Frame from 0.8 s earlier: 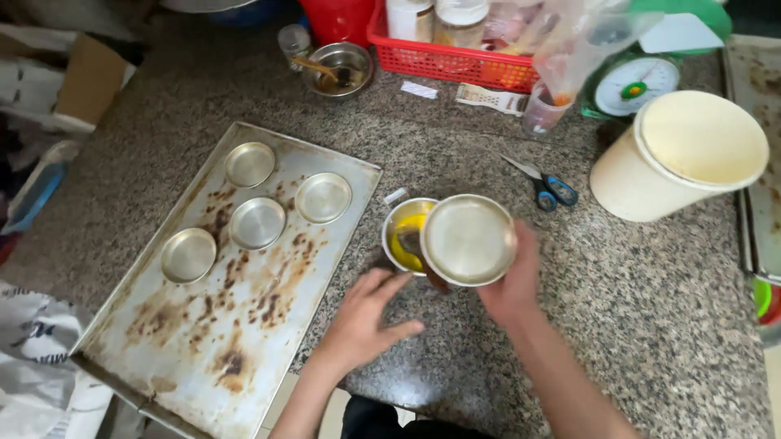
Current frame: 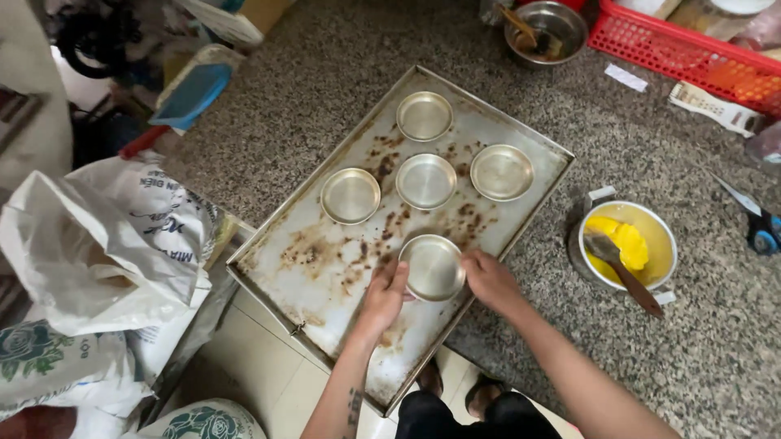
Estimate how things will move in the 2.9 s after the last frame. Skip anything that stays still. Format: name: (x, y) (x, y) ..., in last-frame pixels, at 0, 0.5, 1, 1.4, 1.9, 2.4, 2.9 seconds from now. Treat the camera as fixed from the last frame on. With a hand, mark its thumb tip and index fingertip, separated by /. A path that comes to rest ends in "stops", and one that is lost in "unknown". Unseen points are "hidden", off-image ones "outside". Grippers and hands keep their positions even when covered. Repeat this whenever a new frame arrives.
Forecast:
left hand: (406, 259)/(401, 260) (416, 260)/(408, 253) (397, 266)/(386, 247) (433, 211)/(428, 206) (416, 213)/(417, 215) (532, 210)/(530, 197) (559, 200)/(553, 204)
right hand: (462, 252)/(460, 251) (471, 248)/(464, 252) (546, 272)/(538, 256) (628, 279)/(610, 275) (594, 279)/(580, 282) (668, 317)/(654, 319) (652, 302)/(637, 304)

